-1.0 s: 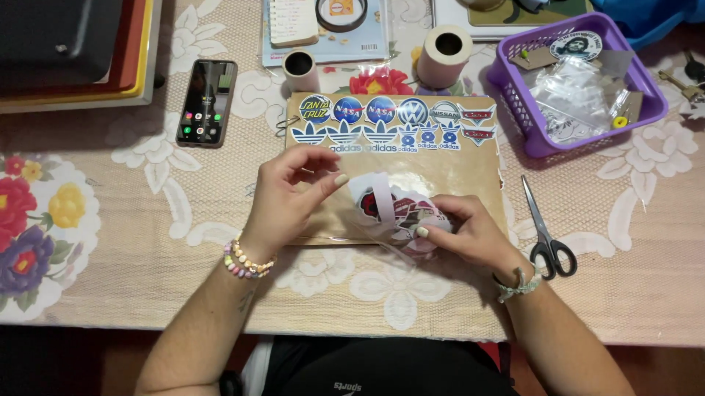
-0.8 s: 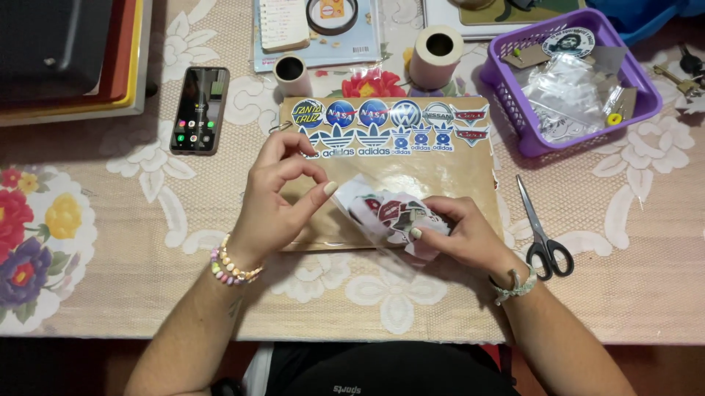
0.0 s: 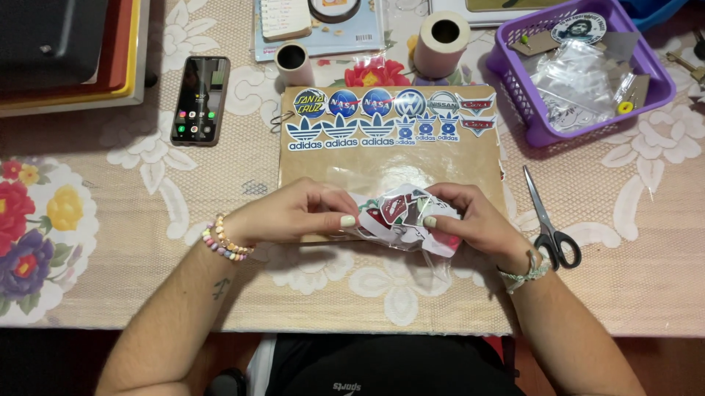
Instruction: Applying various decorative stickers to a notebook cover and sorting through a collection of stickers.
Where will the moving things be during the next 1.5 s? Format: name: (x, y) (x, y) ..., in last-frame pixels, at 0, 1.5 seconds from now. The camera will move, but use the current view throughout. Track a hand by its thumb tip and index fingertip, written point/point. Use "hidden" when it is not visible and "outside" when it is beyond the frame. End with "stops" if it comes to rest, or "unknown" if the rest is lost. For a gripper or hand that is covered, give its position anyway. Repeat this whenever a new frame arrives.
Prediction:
clear plastic bag of stickers: (408, 221) (411, 250)
left hand: (351, 225)/(360, 226) (329, 262)/(335, 267)
right hand: (424, 220)/(412, 200) (470, 246)/(450, 225)

